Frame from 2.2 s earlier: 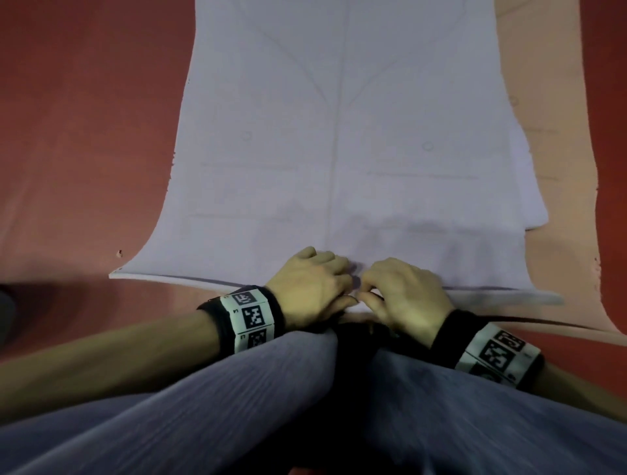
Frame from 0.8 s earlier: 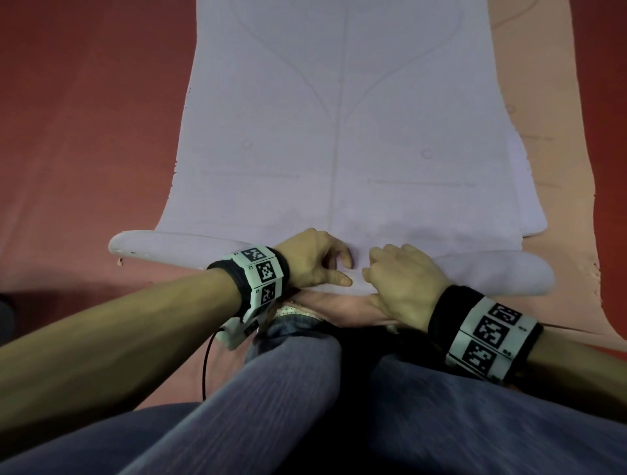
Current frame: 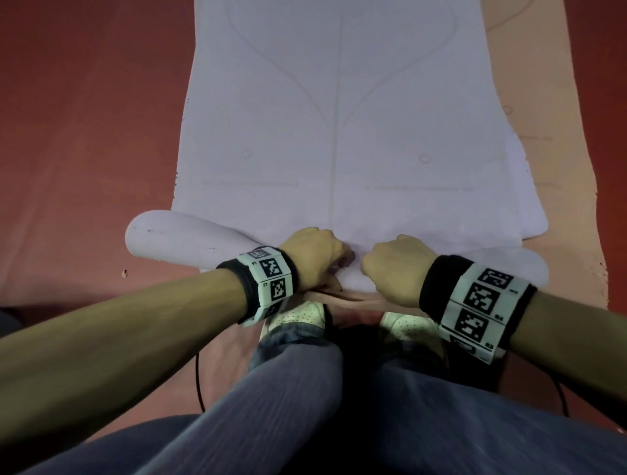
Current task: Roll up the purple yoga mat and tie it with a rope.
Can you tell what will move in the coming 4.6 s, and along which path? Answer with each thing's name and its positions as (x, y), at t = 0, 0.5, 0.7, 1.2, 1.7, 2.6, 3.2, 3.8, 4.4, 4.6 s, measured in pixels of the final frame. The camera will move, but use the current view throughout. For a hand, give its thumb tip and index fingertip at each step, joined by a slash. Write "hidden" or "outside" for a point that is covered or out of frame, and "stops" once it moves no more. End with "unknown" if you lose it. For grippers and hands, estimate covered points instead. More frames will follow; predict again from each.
left hand: (339, 280)/(344, 264) (339, 271)/(344, 261) (340, 281)/(345, 269) (333, 288)/(337, 278) (342, 304)/(340, 283) (341, 295)/(338, 276) (343, 302)/(339, 277) (343, 285)/(326, 265) (337, 283)/(341, 246) (335, 270)/(327, 251)
right hand: (374, 271)/(376, 280) (343, 298)/(357, 287) (370, 303)/(366, 296) (358, 289)/(371, 286) (372, 298)/(369, 282) (373, 294)/(372, 286) (370, 281)/(362, 273) (372, 272)/(373, 276) (366, 266)/(357, 257) (368, 262)/(365, 252)

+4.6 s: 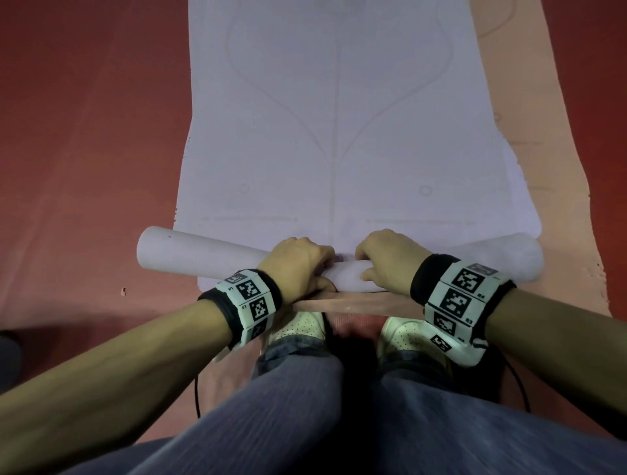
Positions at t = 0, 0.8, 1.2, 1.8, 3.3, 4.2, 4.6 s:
purple yoga mat: (339, 166) (338, 160) (336, 157) (334, 150) (337, 146) (339, 135) (339, 133)
left hand: (334, 282)/(325, 263) (330, 293)/(325, 246) (333, 284)/(326, 231) (335, 274)/(329, 217) (337, 239)/(333, 194) (335, 239)/(329, 182) (336, 235)/(328, 178)
right hand: (366, 272)/(363, 263) (367, 281)/(360, 235) (357, 278)/(357, 229) (359, 269)/(358, 225) (354, 257)/(351, 194) (351, 233)/(350, 181) (353, 223)/(349, 176)

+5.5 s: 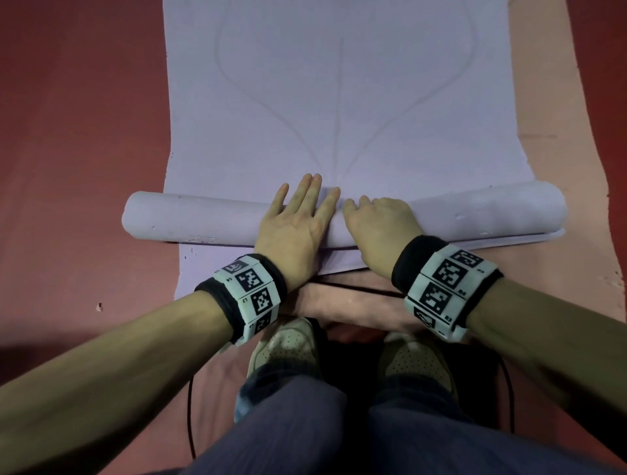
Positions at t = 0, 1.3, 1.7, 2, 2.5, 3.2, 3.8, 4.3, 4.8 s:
purple yoga mat: (341, 137) (353, 162) (354, 128) (351, 128) (351, 151) (351, 147) (352, 141) (350, 134) (351, 133)
left hand: (316, 245)/(329, 190) (338, 314)/(346, 241) (336, 312)/(345, 238) (340, 307)/(346, 232) (353, 314)/(344, 261) (357, 297)/(347, 224) (360, 290)/(343, 221) (355, 278)/(349, 195) (334, 266)/(353, 204)
right hand: (366, 238)/(354, 204) (339, 315)/(346, 242) (343, 307)/(350, 237) (341, 310)/(348, 231) (358, 301)/(349, 232) (356, 300)/(364, 225) (357, 284)/(359, 204) (348, 269)/(367, 197) (374, 251)/(366, 211)

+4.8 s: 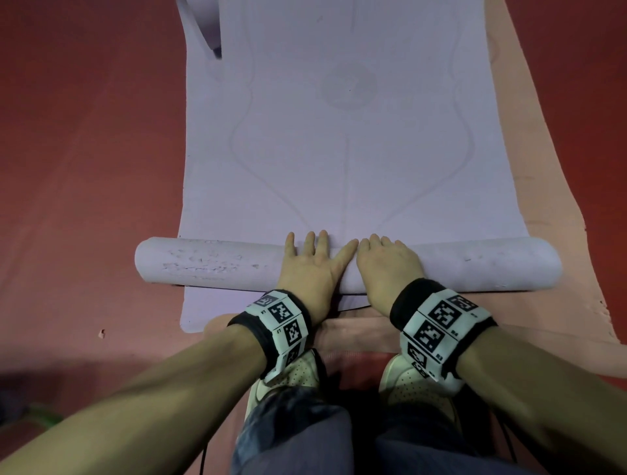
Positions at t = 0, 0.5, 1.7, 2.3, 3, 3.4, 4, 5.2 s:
purple yoga mat: (351, 171) (355, 205) (354, 199) (356, 189) (356, 184) (355, 177) (356, 168) (360, 195)
left hand: (335, 293)/(352, 234) (336, 348)/(342, 313) (356, 355)/(351, 275) (362, 324)/(355, 247) (359, 326)/(349, 250) (359, 308)/(354, 228) (333, 289)/(351, 222) (357, 349)/(345, 280)
right hand: (373, 277)/(365, 240) (377, 347)/(384, 337) (363, 329)/(362, 258) (365, 332)/(364, 254) (367, 310)/(363, 239) (358, 305)/(366, 235) (377, 280)/(364, 219) (371, 331)/(361, 261)

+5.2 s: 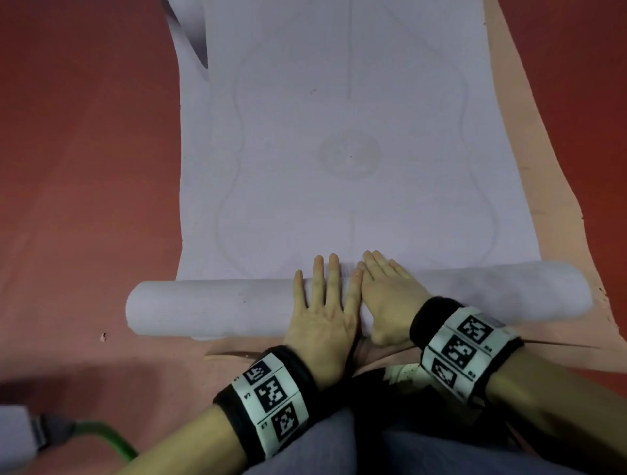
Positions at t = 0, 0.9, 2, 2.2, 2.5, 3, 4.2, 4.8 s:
purple yoga mat: (357, 191) (355, 183) (350, 164) (351, 161) (350, 157) (351, 165) (363, 186) (365, 178)
left hand: (359, 344)/(344, 276) (353, 297)/(349, 225) (340, 272)/(334, 204) (330, 268)/(328, 196) (305, 268)/(321, 192) (299, 270)/(323, 208) (334, 319)/(329, 241) (344, 287)/(331, 223)
right hand: (371, 326)/(359, 257) (378, 321)/(364, 238) (394, 288)/(386, 213) (398, 268)/(382, 203) (400, 252)/(378, 192) (414, 255)/(387, 215) (411, 314)/(378, 236) (385, 306)/(386, 227)

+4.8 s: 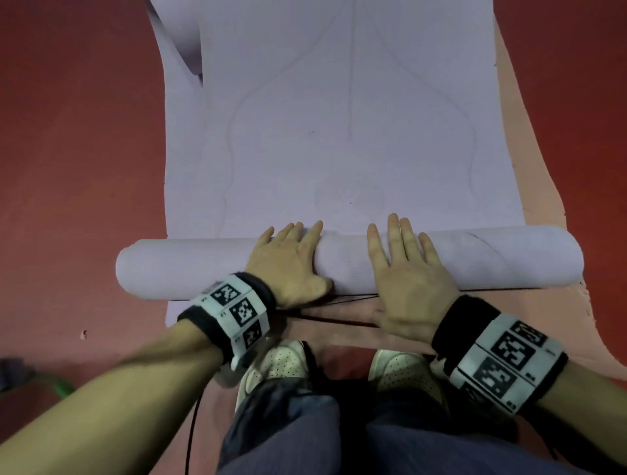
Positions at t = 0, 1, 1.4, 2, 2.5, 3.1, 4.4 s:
purple yoga mat: (353, 171) (353, 162) (351, 151) (368, 199) (367, 191) (368, 183) (369, 169)
left hand: (331, 281)/(319, 217) (320, 286)/(316, 204) (298, 256)/(317, 187) (302, 333)/(324, 264) (315, 322)/(332, 240) (339, 279)/(336, 237) (347, 281)/(321, 224)
right hand: (372, 301)/(374, 222) (380, 272)/(368, 189) (393, 245)/(379, 184) (411, 372)/(414, 289) (385, 331)/(380, 242) (382, 312)/(380, 227) (375, 283)/(381, 201)

